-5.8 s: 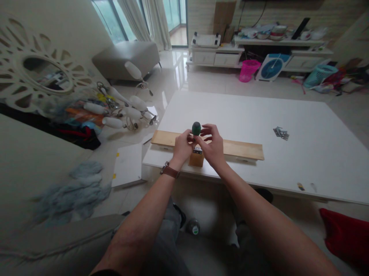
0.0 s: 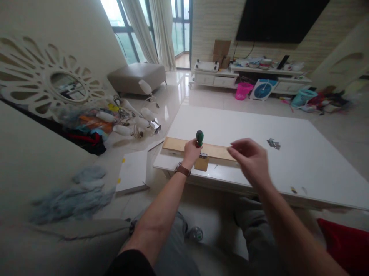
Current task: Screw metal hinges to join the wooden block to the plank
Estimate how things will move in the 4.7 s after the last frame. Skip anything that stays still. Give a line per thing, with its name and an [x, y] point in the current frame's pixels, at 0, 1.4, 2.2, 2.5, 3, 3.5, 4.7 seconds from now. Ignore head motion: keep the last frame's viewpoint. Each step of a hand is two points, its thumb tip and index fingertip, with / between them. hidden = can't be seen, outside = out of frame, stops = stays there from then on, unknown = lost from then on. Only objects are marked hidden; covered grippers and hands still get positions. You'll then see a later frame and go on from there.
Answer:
right hand: [226, 148]/[229, 146] [204, 139]/[205, 132] [202, 139]/[208, 132] stops

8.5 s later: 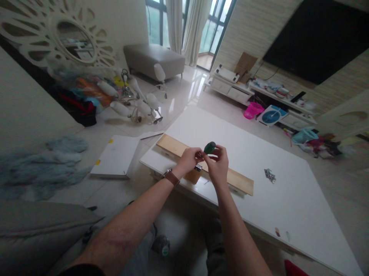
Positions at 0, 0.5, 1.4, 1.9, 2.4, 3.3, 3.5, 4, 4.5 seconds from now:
green-handled screwdriver: [208, 151] [207, 150] [205, 150] [205, 151] [206, 152] [209, 151] [207, 150] [206, 150] [222, 154]
left hand: [201, 159]/[203, 159] [201, 158]/[203, 157] [203, 159]/[202, 157] [204, 159]/[203, 157] [204, 160]/[203, 158] [204, 159]/[205, 156] [202, 158]/[205, 157] [203, 159]/[204, 157] [194, 161]/[199, 159]

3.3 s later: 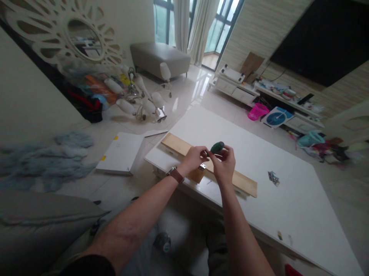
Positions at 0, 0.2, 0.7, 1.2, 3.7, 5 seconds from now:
green-handled screwdriver: [213, 151] [212, 150] [211, 149] [227, 154] [309, 194] [209, 182]
left hand: [208, 159]/[209, 156] [206, 158]/[209, 156] [207, 158]/[209, 157] [197, 161]/[202, 158] [199, 161]/[199, 163] [199, 162]/[200, 164]
right hand: [209, 152]/[218, 147] [211, 151]/[218, 145] [210, 151]/[217, 146] [223, 148]/[228, 148] [265, 172]/[268, 166] [198, 176]/[198, 176]

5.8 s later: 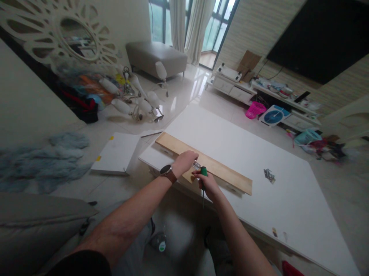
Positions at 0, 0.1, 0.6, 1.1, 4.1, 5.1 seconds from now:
green-handled screwdriver: [204, 180] [204, 180] [206, 178] [233, 180] [260, 176] [222, 177]
small wooden block with hinge: [190, 174] [190, 174] [191, 174] [219, 168] [208, 158] [200, 169]
left hand: [194, 161]/[195, 162] [194, 161]/[195, 162] [199, 158]/[196, 159] [199, 181]/[197, 182] [208, 154]/[202, 150] [211, 167]/[209, 157]
right hand: [194, 175]/[193, 174] [195, 175]/[194, 174] [197, 175]/[196, 173] [224, 172]/[223, 169] [247, 161]/[250, 158] [209, 169]/[210, 170]

